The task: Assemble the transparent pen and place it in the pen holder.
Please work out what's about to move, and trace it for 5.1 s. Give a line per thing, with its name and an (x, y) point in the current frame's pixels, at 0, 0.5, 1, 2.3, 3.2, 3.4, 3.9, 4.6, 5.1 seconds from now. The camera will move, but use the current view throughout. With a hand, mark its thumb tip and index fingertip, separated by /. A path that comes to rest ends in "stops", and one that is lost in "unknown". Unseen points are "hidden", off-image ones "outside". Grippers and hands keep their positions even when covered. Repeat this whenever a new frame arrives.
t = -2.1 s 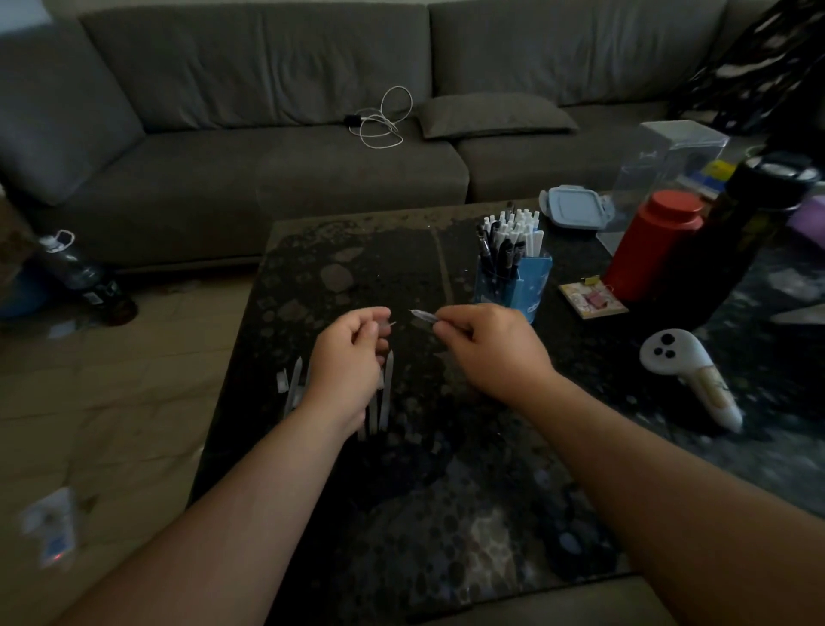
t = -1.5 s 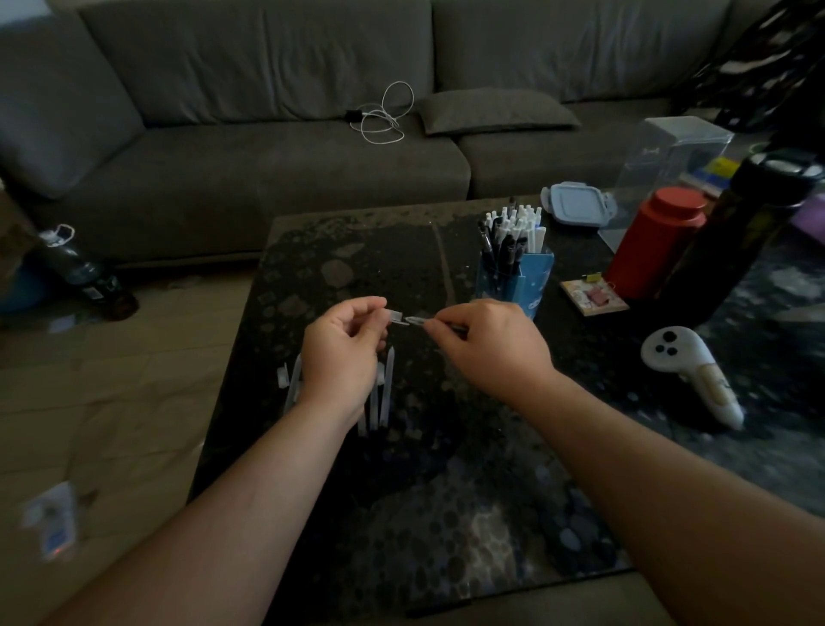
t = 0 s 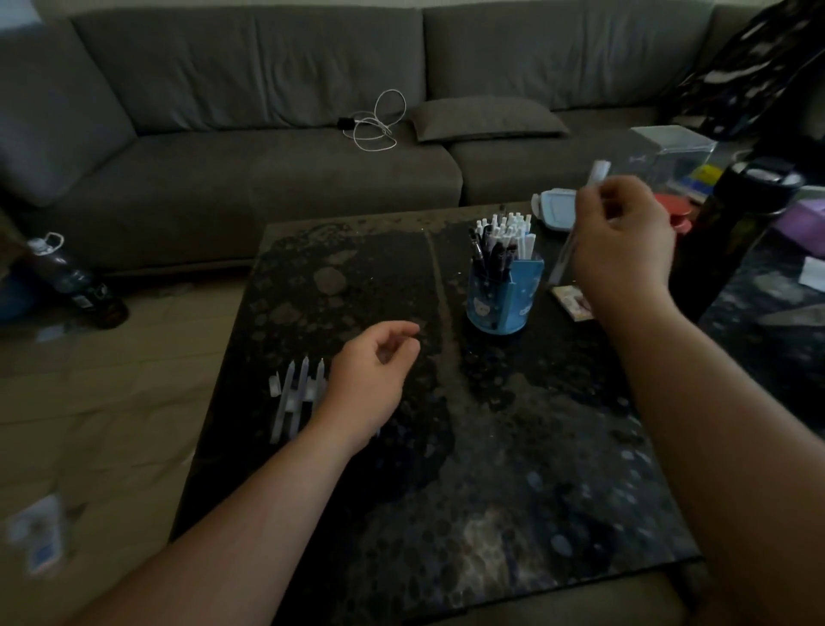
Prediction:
transparent pen: (575, 232) (518, 278) (509, 280) hidden hidden hidden hidden hidden hidden
transparent pen: (379, 394) (379, 394) (379, 394) (444, 336) (411, 340) (411, 341) (395, 347) (405, 343) (580, 212)
clear pen cap: (598, 173) (520, 258) (513, 263) hidden hidden hidden hidden hidden hidden
clear pen cap: hidden hidden hidden (371, 336) (374, 330) (376, 331) (368, 338) (387, 333) (617, 169)
left hand: (413, 335)/(421, 325) (419, 347)/(428, 340) (353, 355)/(368, 343) (353, 326)/(376, 323) (356, 324)/(358, 310) (355, 321)/(360, 316) (345, 326)/(352, 323) (372, 330)/(371, 317) (431, 357)/(449, 340)
right hand: (587, 182)/(579, 187) (511, 273)/(509, 271) (445, 349)/(448, 334) (442, 343)/(431, 329) (411, 334)/(404, 328) (410, 337)/(405, 332) (395, 346)/(391, 348) (404, 344)/(398, 344) (587, 193)/(586, 194)

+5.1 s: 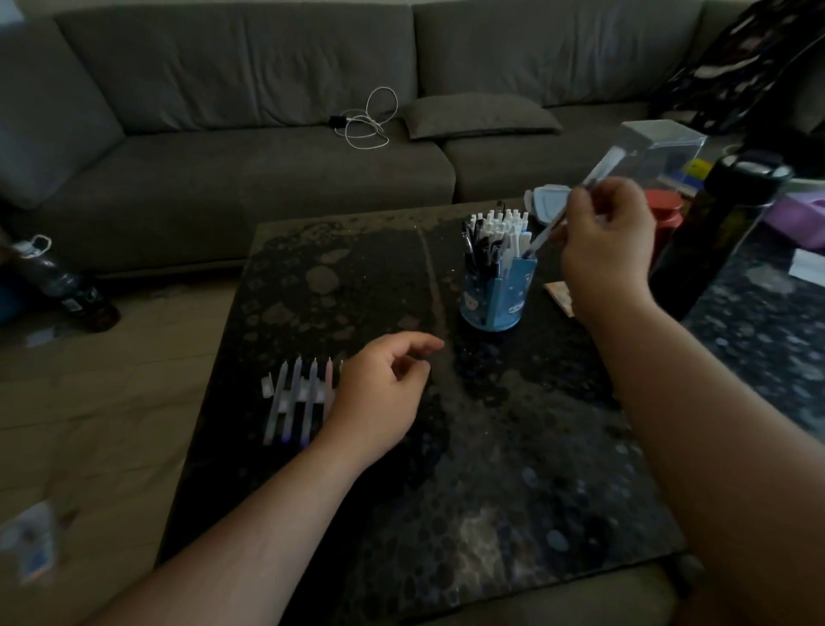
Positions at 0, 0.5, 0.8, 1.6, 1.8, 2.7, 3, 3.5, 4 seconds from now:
transparent pen: (571, 207) (513, 271) hidden hidden hidden hidden hidden hidden hidden
transparent pen: (362, 410) (362, 410) (362, 410) (406, 370) (424, 359) (415, 313) (403, 332) (395, 337) (391, 345)
clear pen cap: (607, 163) (516, 247) hidden hidden hidden hidden hidden hidden hidden
clear pen cap: hidden hidden hidden (373, 382) (373, 353) (359, 323) (354, 323) (371, 327) (373, 336)
left hand: (423, 355)/(442, 338) (424, 371)/(447, 365) (344, 348)/(379, 341) (374, 374)/(362, 370) (366, 349)/(366, 356) (347, 318)/(358, 305) (344, 315)/(351, 312) (354, 318)/(361, 314) (356, 324)/(365, 319)
right hand: (577, 188)/(576, 189) (512, 259)/(508, 253) (477, 289)/(474, 268) (413, 390)/(411, 372) (427, 370)/(426, 355) (419, 307)/(411, 299) (402, 325)/(395, 323) (393, 330)/(390, 328) (395, 340)/(388, 341)

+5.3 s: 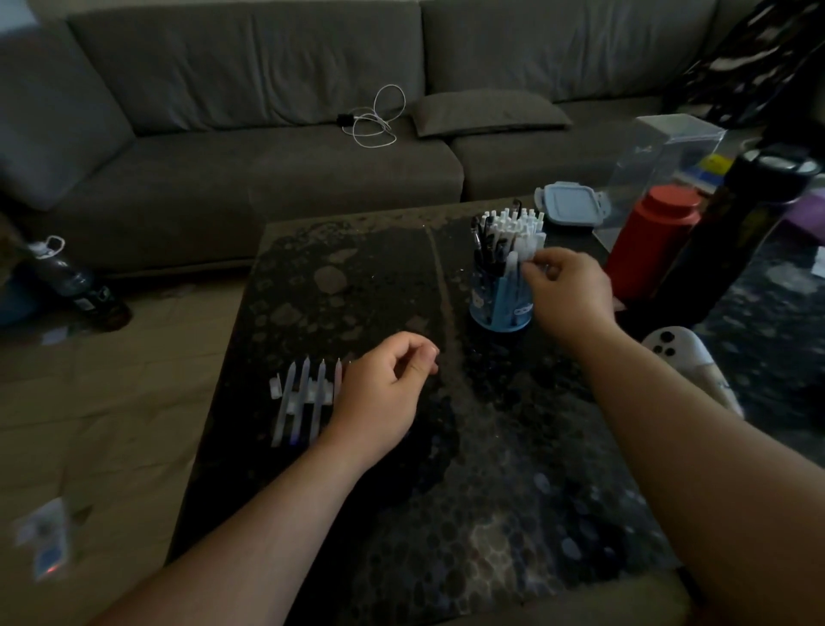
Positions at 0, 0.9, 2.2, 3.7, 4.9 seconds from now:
transparent pen: hidden (348, 389) (418, 332) (384, 345) (514, 270)
clear pen cap: hidden hidden (373, 330) (361, 330) (516, 244)
left hand: (427, 341)/(438, 353) (346, 381)/(342, 379) (355, 324)/(372, 313) (344, 325)/(354, 316) (412, 343)/(421, 334)
right hand: (526, 257)/(527, 251) (349, 425)/(345, 428) (421, 329)/(416, 323) (387, 340)/(382, 356) (519, 252)/(514, 257)

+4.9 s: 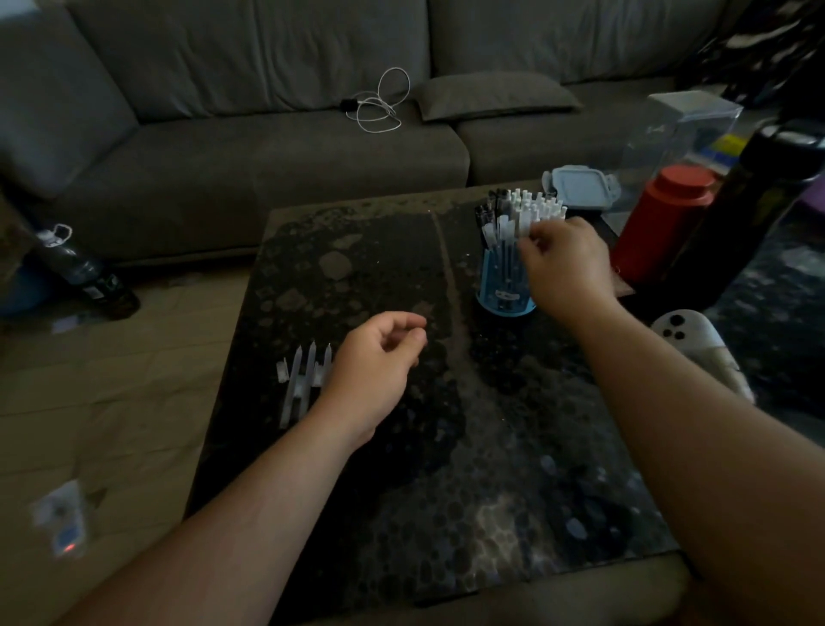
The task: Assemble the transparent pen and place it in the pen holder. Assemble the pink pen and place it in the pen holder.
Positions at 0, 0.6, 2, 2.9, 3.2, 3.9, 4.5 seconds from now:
pink pen: (336, 419) (336, 419) (449, 300) (430, 316) (423, 314) (412, 322) (419, 334)
clear pen cap: hidden hidden (362, 320) (383, 317) (390, 319) (386, 321) (397, 331)
left hand: (418, 326)/(427, 317) (313, 329)/(322, 322) (352, 317)/(357, 303) (373, 318)/(382, 305) (377, 319)/(388, 310) (375, 317)/(382, 311) (392, 324)/(398, 321)
right hand: (527, 234)/(522, 240) (426, 312)/(412, 287) (459, 295)/(456, 294) (428, 309)/(430, 302) (428, 312)/(426, 308) (427, 323)/(423, 313) (430, 332)/(423, 322)

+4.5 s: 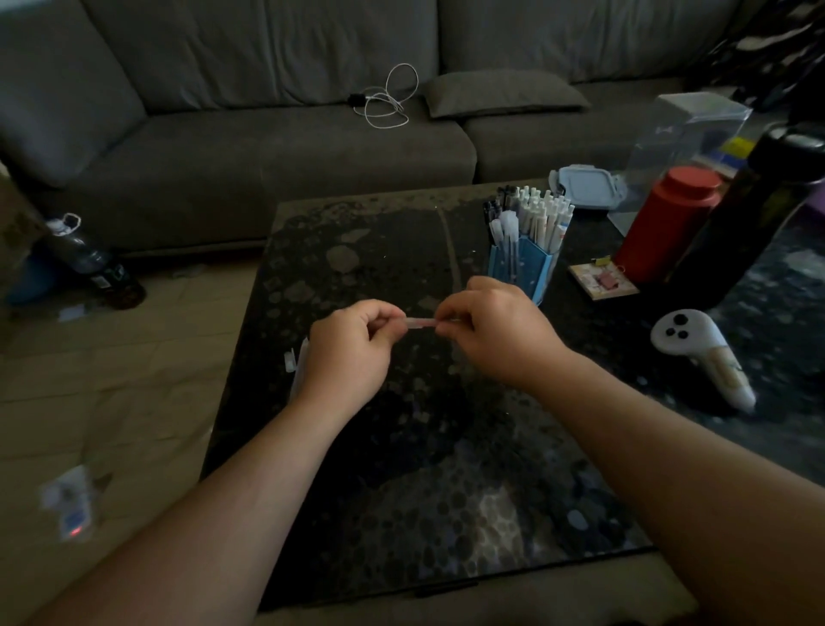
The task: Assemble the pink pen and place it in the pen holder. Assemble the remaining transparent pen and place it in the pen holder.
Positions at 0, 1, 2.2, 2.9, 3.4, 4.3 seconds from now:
pink pen: (431, 323) (527, 258) hidden hidden hidden hidden
transparent pen with blue end: (333, 391) (333, 391) (345, 348) (409, 316) (422, 307) (412, 322)
clear pen cap: (405, 323) (530, 238) hidden hidden hidden hidden
clear pen cap: hidden hidden (322, 353) (365, 349) (375, 311) (388, 326)
blue pen holder: (523, 265) (514, 274) (503, 269) stops
left hand: (399, 316)/(406, 313) (430, 355)/(439, 345) (334, 354)/(335, 339) (370, 344)/(357, 352) (366, 310)/(367, 308) (380, 325)/(384, 308)
right hand: (437, 325)/(430, 315) (527, 250)/(525, 246) (346, 381)/(354, 373) (419, 350)/(413, 312) (429, 311)/(421, 301) (417, 321)/(414, 318)

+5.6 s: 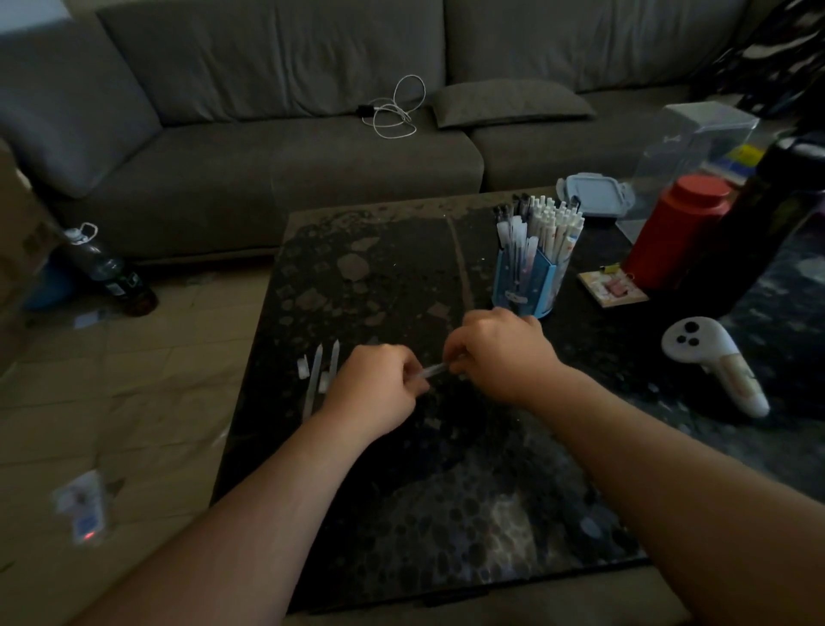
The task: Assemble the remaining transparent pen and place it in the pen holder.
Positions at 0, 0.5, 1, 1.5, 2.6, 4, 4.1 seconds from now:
transparent pen with blue end: (445, 367) (493, 269) (540, 253) (528, 253) hidden hidden hidden
transparent pen with purple end: (333, 364) (333, 364) (333, 364) hidden (382, 384) (429, 324) (428, 324)
clear pen cap: (427, 373) (474, 251) (540, 229) (530, 235) hidden hidden hidden
clear pen cap: (324, 382) (324, 382) (324, 382) hidden hidden (389, 330) (393, 329)
left hand: (424, 374)/(422, 366) (422, 337)/(416, 324) (441, 350)/(442, 344) (399, 342)/(402, 341) (392, 397)/(376, 382) (382, 328)/(388, 316) (384, 329)/(390, 315)
right hand: (448, 361)/(438, 351) (492, 280)/(484, 268) (544, 236)/(541, 239) (541, 257)/(534, 248) (388, 387)/(373, 377) (431, 320)/(423, 317) (430, 320)/(422, 317)

